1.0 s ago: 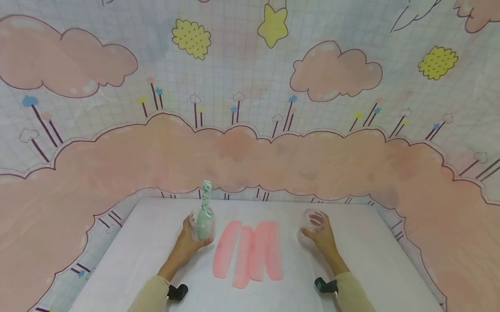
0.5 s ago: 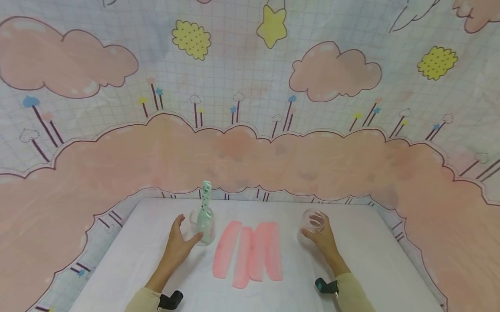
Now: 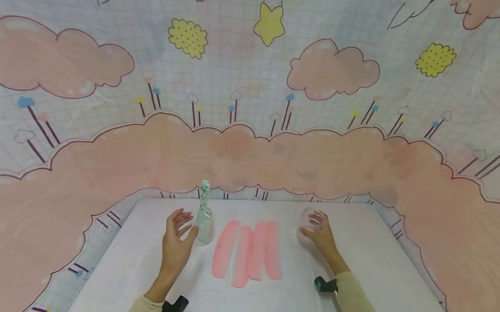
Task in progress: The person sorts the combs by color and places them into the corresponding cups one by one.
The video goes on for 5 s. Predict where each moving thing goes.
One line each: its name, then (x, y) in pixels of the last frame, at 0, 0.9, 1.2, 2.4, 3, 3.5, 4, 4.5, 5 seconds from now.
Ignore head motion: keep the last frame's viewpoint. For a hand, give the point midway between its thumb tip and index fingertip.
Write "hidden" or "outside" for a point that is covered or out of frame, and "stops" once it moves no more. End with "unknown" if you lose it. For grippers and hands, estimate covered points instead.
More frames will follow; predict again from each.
pink comb: (256, 251) (256, 251) (256, 251) (253, 250) (251, 247) (252, 243) (253, 231) (256, 219) (264, 211)
left hand: (186, 217) (237, 233) (242, 234) (245, 241) (246, 236) (245, 234) (245, 226) (248, 216) (256, 208)

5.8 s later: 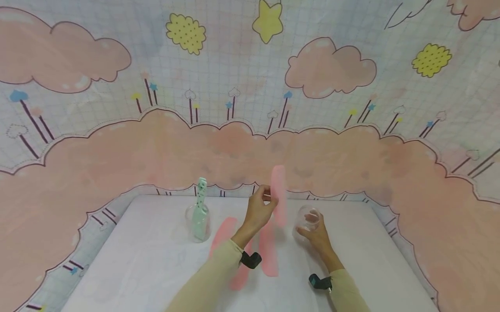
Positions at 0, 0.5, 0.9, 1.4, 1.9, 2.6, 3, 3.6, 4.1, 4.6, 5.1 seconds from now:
pink comb: (279, 196) (291, 188) (302, 186) (306, 193) (307, 198) (307, 205) (307, 207) stops
left hand: (271, 195) (283, 188) (293, 187) (297, 192) (298, 197) (298, 203) (298, 205) (297, 205) (289, 204) (282, 206) (267, 211)

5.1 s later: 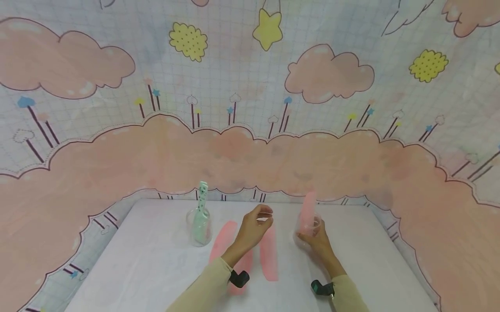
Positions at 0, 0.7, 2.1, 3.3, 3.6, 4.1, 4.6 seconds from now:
left hand: (267, 214) (249, 223) (221, 241) (215, 247) (214, 248) (211, 246) (209, 243)

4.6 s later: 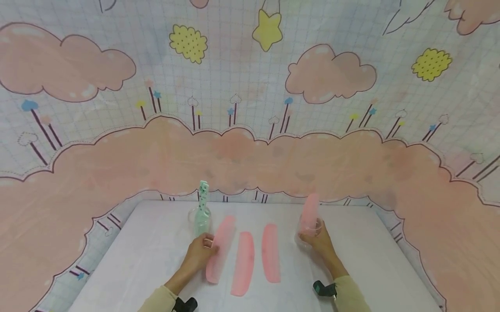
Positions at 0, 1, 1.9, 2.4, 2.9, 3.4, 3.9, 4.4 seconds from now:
pink comb: (220, 249) (227, 235) (240, 220) (253, 210) (267, 203) (281, 197) (296, 192) (304, 192)
left hand: (211, 244) (219, 233) (231, 220) (245, 211) (259, 204) (273, 200) (287, 195) (296, 194)

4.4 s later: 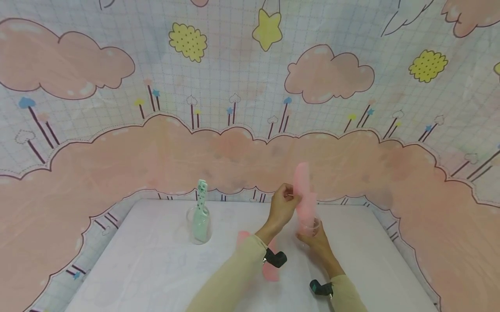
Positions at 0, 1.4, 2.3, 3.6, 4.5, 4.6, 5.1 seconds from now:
pink comb: (302, 192) (307, 208) (309, 214) stops
left hand: (294, 193) (298, 203) (298, 210) (289, 209) (276, 209) (272, 212) (256, 226)

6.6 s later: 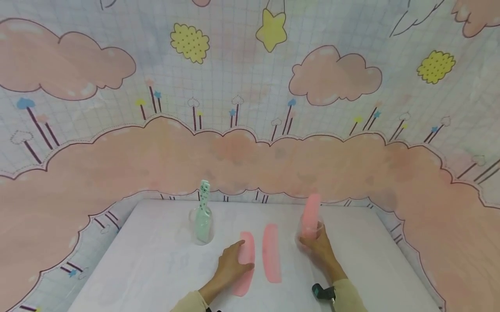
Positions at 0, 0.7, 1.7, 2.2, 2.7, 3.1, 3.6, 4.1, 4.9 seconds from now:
pink comb: (245, 262) (255, 289) (268, 263) (267, 258) (274, 258) (280, 251) (287, 250) (302, 240) (346, 236)
left hand: (244, 253) (241, 265) (236, 246) (234, 242) (237, 233) (240, 225) (245, 217) (253, 210) (271, 201)

